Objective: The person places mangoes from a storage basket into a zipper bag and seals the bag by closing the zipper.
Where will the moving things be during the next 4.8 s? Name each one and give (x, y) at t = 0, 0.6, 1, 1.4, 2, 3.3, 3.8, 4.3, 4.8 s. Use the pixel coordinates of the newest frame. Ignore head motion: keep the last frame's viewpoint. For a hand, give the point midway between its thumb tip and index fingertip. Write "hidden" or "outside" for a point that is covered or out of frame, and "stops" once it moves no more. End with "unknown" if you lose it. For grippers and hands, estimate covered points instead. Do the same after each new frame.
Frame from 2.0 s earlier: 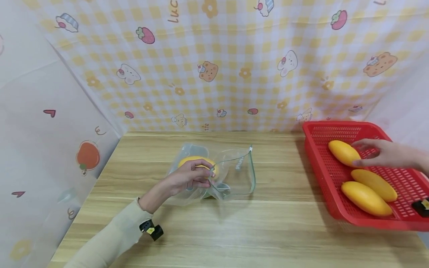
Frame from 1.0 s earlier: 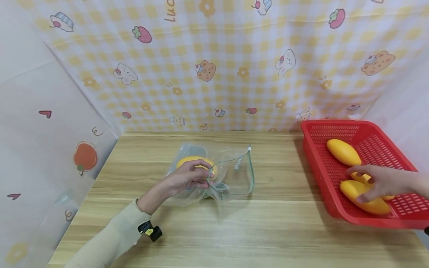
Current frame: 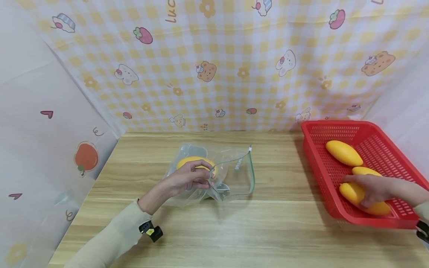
yellow mango: (364, 198) (364, 197) (367, 186) (371, 175) (365, 162) (325, 154) (311, 158) (299, 164) (287, 169)
right hand: (354, 195) (353, 193) (354, 182) (361, 167) (360, 153) (324, 143) (307, 148) (296, 154) (282, 160)

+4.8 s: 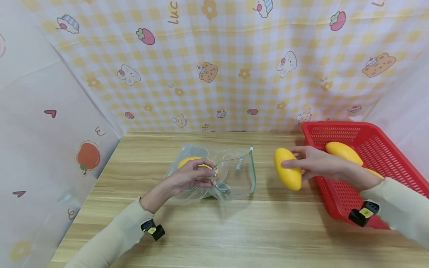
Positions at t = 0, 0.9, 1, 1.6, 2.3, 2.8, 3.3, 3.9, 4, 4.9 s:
yellow mango: (288, 169) (267, 175) (265, 177) (227, 184) stops
right hand: (282, 160) (261, 170) (259, 171) (253, 161) (273, 155) (287, 152) (300, 150) (325, 144) (328, 143) (338, 144)

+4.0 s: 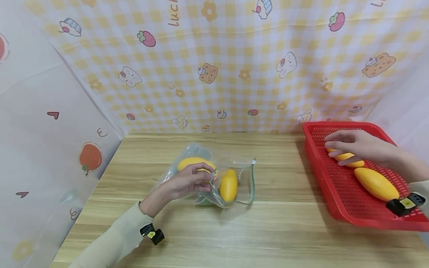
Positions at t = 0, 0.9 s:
right hand: (328, 143) (338, 144)

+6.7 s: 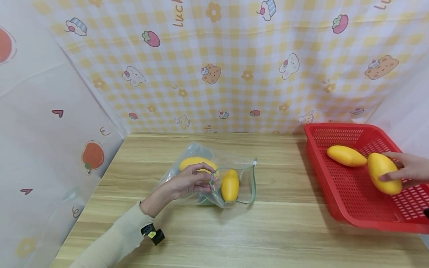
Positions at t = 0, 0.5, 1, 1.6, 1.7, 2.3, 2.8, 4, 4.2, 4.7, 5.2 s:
yellow mango: hidden hidden (378, 164) (372, 157) (371, 156) (361, 151) (357, 149) (337, 149) (334, 150) (323, 152) (315, 154)

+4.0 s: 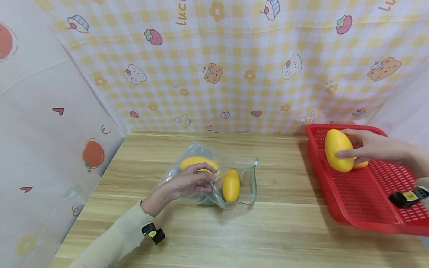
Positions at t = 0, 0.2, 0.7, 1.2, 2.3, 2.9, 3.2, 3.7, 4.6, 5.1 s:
yellow mango: (231, 185) (231, 185) (231, 185) (231, 185) (231, 185) (231, 185) (231, 185) (231, 185) (225, 177) (225, 173)
yellow mango: (339, 150) (336, 151) (325, 153) (317, 155) (295, 170) (279, 182) (270, 187) (261, 188) (236, 189) (233, 192)
yellow mango: (199, 165) (199, 165) (199, 165) (199, 165) (199, 165) (199, 165) (199, 165) (199, 165) (197, 164) (204, 157)
right hand: (335, 149) (330, 150) (321, 151) (312, 153) (291, 166) (273, 180) (263, 184) (254, 185) (259, 169) (271, 166)

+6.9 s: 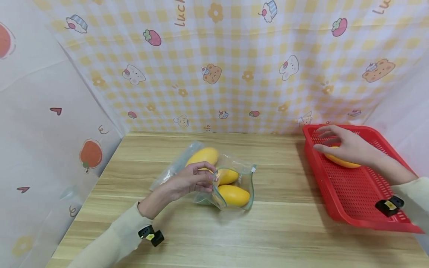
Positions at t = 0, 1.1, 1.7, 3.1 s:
right hand: (315, 141) (333, 148) (337, 148) (340, 149)

